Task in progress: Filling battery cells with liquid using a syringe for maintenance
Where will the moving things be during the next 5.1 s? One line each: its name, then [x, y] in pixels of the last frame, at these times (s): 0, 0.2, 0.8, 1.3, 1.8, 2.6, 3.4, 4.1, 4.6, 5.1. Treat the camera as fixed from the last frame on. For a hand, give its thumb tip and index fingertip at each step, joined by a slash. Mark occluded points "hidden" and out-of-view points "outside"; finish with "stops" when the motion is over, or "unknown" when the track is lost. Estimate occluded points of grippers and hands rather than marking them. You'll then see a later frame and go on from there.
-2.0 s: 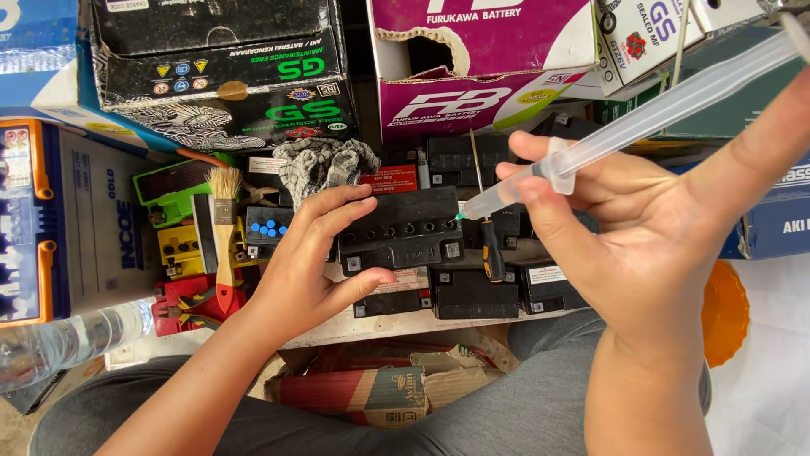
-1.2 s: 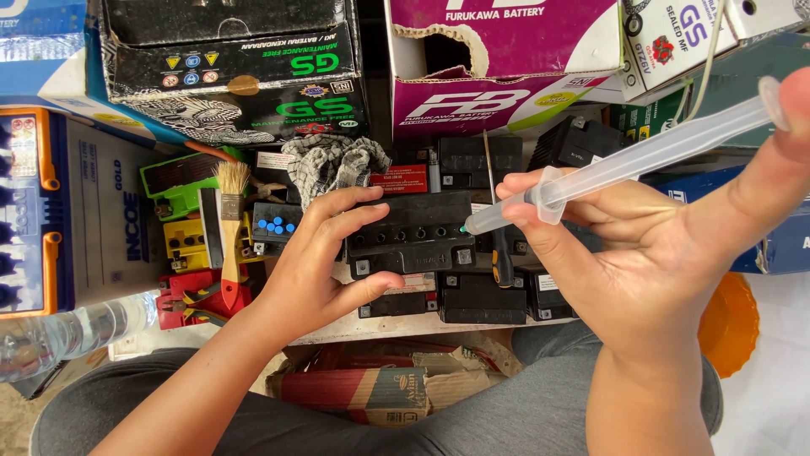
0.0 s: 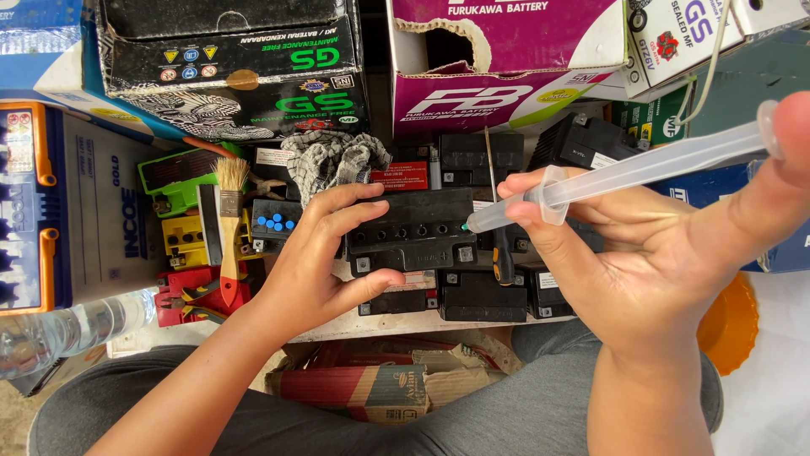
right hand: [534, 190]/[758, 139] [532, 193]/[769, 137] [532, 194]/[763, 125] [531, 194]/[752, 126] [530, 193]/[710, 129] [529, 191]/[731, 115] [525, 198]/[683, 141] [525, 197]/[663, 142] [527, 199]/[659, 152] [520, 188]/[675, 102]

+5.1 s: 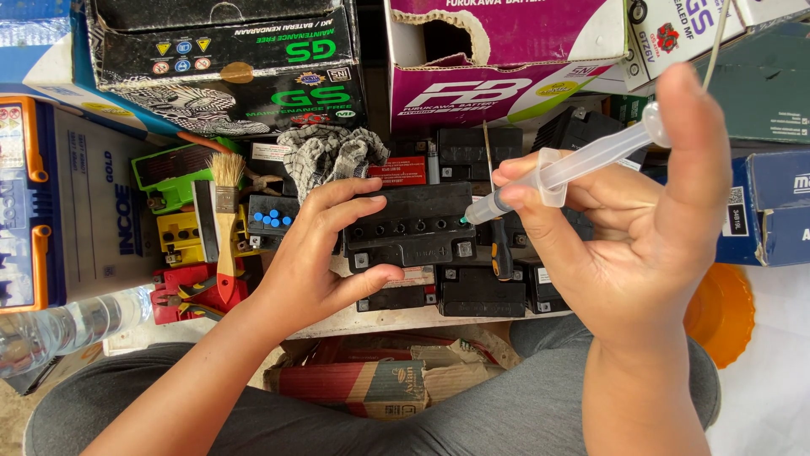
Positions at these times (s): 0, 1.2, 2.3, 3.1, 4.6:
clear plastic syringe with green needle hub: [547, 179] [539, 193] [532, 183] [555, 195] [557, 204]
right hand: [521, 183]/[680, 94] [512, 203]/[604, 144] [502, 195]/[647, 89] [531, 201]/[700, 122] [535, 206]/[625, 160]

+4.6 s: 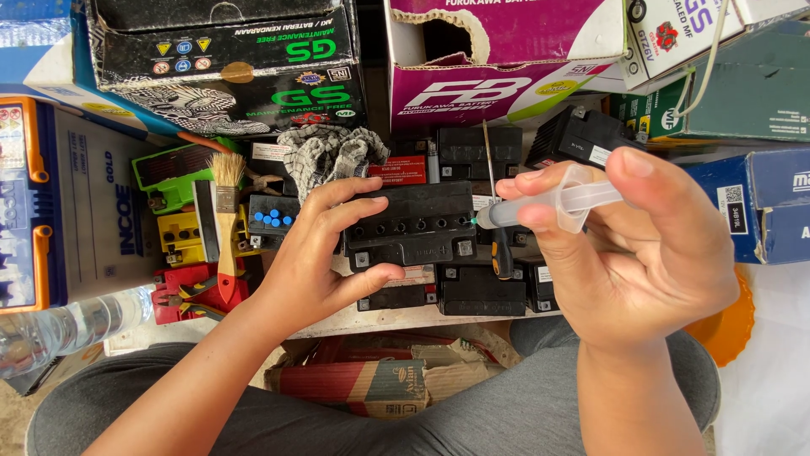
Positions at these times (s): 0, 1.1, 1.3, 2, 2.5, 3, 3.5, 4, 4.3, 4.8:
clear plastic syringe with green needle hub: [557, 203] [558, 199] [555, 196] [541, 205] [546, 196] [588, 151] [581, 140] [562, 145] [561, 151] [571, 159]
right hand: [535, 204]/[624, 159] [535, 200]/[614, 155] [530, 201]/[629, 134] [522, 207]/[572, 169] [533, 194]/[588, 138] [636, 147]/[655, 33] [655, 112]/[597, 63] [610, 132]/[553, 127] [608, 133]/[552, 134] [635, 143]/[560, 144]

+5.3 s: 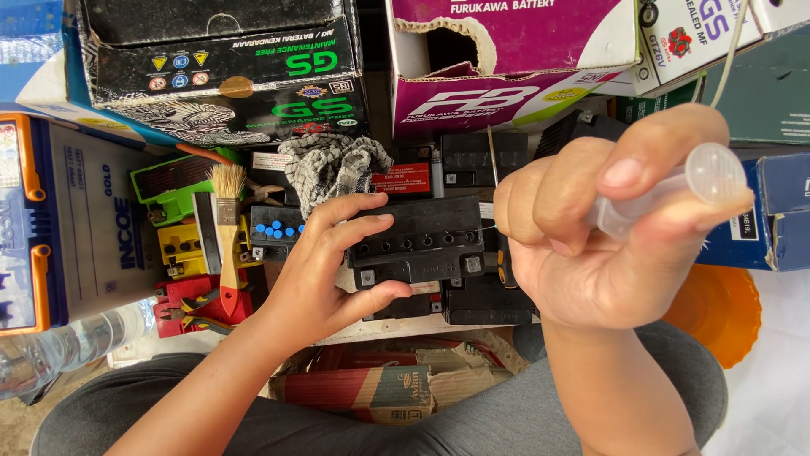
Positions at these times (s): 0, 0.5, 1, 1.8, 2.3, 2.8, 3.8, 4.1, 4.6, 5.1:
clear plastic syringe with green needle hub: [616, 214] [600, 221] [603, 221] [585, 236] [589, 240] [593, 240] [586, 239] [645, 217] [633, 219] [598, 211]
right hand: [705, 203]/[616, 188] [677, 209]/[582, 200] [688, 204]/[588, 197] [685, 227]/[563, 216] [702, 236]/[560, 225] [701, 243]/[559, 238] [701, 247]/[558, 248] [764, 223]/[630, 226] [760, 220]/[625, 213] [689, 202]/[583, 205]

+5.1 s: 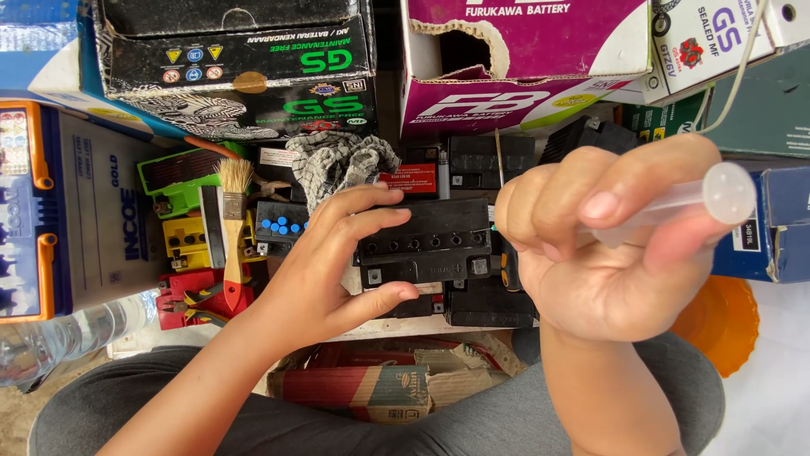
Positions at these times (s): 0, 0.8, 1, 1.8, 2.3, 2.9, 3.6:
clear plastic syringe with green needle hub: [616, 219] [582, 204] [587, 209] [584, 197] [707, 225] [732, 261] [600, 219]
left hand: [412, 289]/[406, 215] [511, 246]/[532, 204] [509, 249]/[534, 202] [515, 250]/[508, 232] [498, 268]/[493, 163] [437, 297]/[432, 211] [496, 291]/[503, 195]
right hand: [709, 214]/[600, 213] [652, 210]/[578, 173] [671, 212]/[594, 178] [703, 202]/[605, 158] outside/[754, 178] outside/[788, 234] [694, 203]/[620, 178]

